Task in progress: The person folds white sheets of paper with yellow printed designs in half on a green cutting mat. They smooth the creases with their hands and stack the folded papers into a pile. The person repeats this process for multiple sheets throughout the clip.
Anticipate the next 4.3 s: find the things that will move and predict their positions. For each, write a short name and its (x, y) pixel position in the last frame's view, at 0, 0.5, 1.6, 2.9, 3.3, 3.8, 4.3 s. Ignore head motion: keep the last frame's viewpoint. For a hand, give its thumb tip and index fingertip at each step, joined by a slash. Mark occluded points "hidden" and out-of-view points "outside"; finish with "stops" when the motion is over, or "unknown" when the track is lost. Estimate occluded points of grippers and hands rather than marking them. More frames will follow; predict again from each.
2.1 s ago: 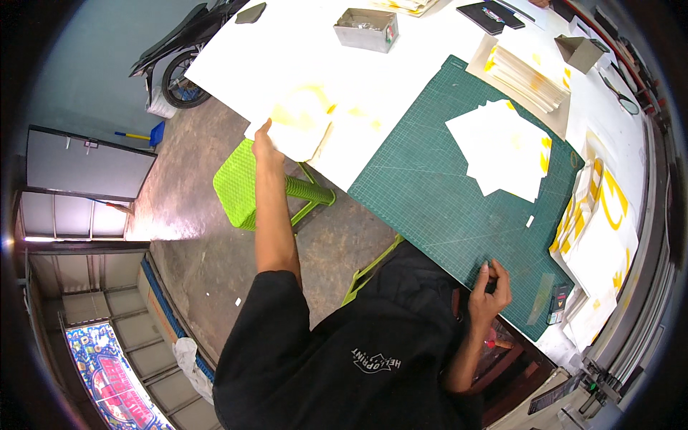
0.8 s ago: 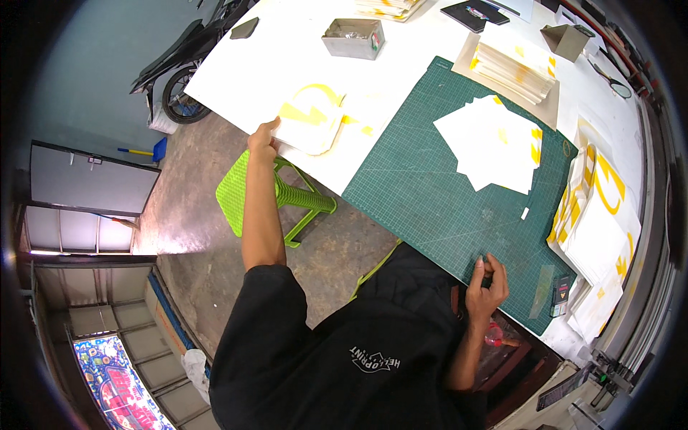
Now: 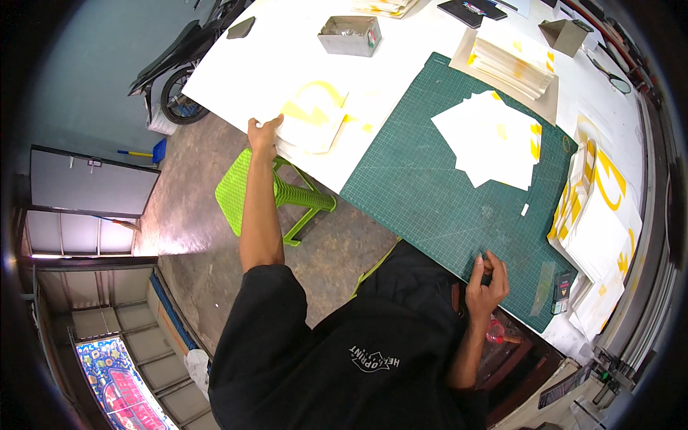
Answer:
thick stack of white and yellow paper bags: (312, 116) (290, 98) (505, 205) (489, 248) (512, 235) (507, 235) (503, 256)
left hand: (283, 115)/(265, 117) (266, 99)/(245, 85) (473, 199)/(465, 176) (458, 223)/(469, 203) (475, 228)/(476, 201) (475, 252)/(478, 171) (485, 265)/(483, 176)
right hand: (481, 259)/(487, 252) (475, 259)/(485, 252) (480, 259)/(501, 241) (514, 282)/(515, 261) (528, 264)/(541, 243) (512, 272)/(539, 242) (506, 276)/(536, 249)

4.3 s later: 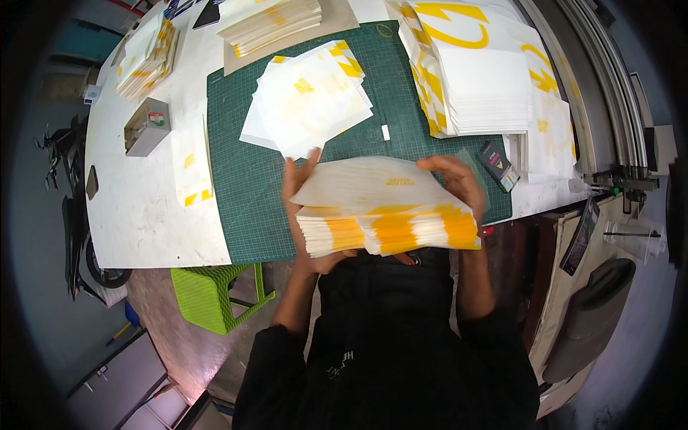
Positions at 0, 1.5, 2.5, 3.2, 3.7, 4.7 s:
thick stack of white and yellow paper bags: (385, 210) (354, 209) (369, 194) (373, 192) (384, 191) (303, 217)
left hand: (368, 237)/(297, 161) (330, 227)/(313, 211) (382, 260)/(372, 233) (349, 248)/(315, 204) (345, 199)/(348, 186) (282, 236)/(280, 226)
right hand: (410, 218)/(421, 167) (413, 198)/(409, 168) (428, 192)/(418, 188) (410, 199)/(420, 179) (424, 197)/(431, 168) (314, 87)/(317, 46)

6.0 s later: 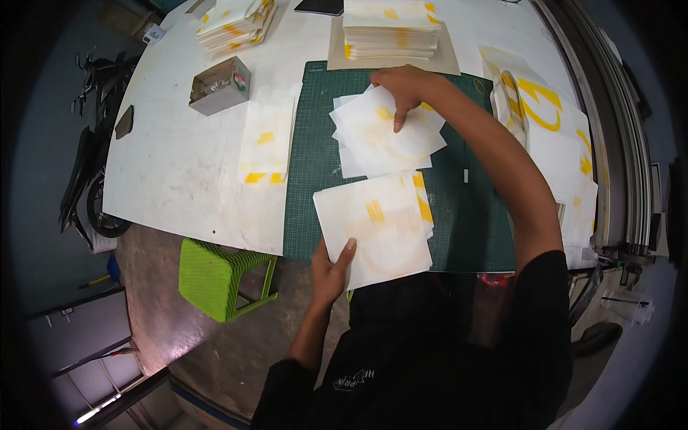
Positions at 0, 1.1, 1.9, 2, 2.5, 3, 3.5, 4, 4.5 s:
thick stack of white and yellow paper bags: (376, 228) (378, 241) (369, 235) (369, 236) (365, 245) (371, 236) (369, 231) (393, 227) (448, 217)
fanned bunch of white and yellow paper bags: (387, 129) (382, 222) (369, 227) (369, 228) (362, 238) hidden hidden hidden hidden
thin bunch of white and yellow paper bags: (353, 163) (353, 163) (382, 118) (382, 118) (392, 180) (380, 212) (366, 215) (390, 217) hidden
left hand: (352, 241)/(347, 230) (296, 230)/(337, 221) (346, 233)/(344, 228) (346, 233)/(343, 228) (310, 223)/(331, 219) (311, 222)/(334, 217) (313, 219)/(335, 215) (366, 242)/(353, 220) (420, 233)/(397, 179)
right hand: (400, 127)/(382, 91) (391, 203)/(381, 172) (398, 107)/(408, 84) (400, 103)/(409, 80) (416, 197)/(421, 185) (430, 207)/(425, 214) (432, 209)/(432, 195) (453, 252)/(458, 192) (470, 236)/(486, 196)

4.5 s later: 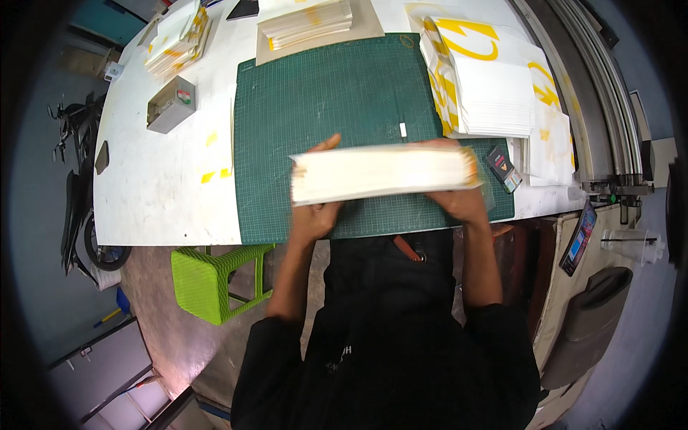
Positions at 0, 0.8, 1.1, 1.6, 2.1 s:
thick stack of white and yellow paper bags: (384, 173) (384, 161) (387, 164) (378, 177) (368, 148)
left hand: (355, 194)/(320, 146) (358, 185)/(334, 148) (364, 184)/(349, 161) (362, 195)/(340, 158) (338, 175)/(314, 144)
right hand: (415, 189)/(424, 144) (423, 181)/(430, 147) (421, 180)/(430, 151) (419, 182)/(427, 155) (409, 168)/(420, 138)

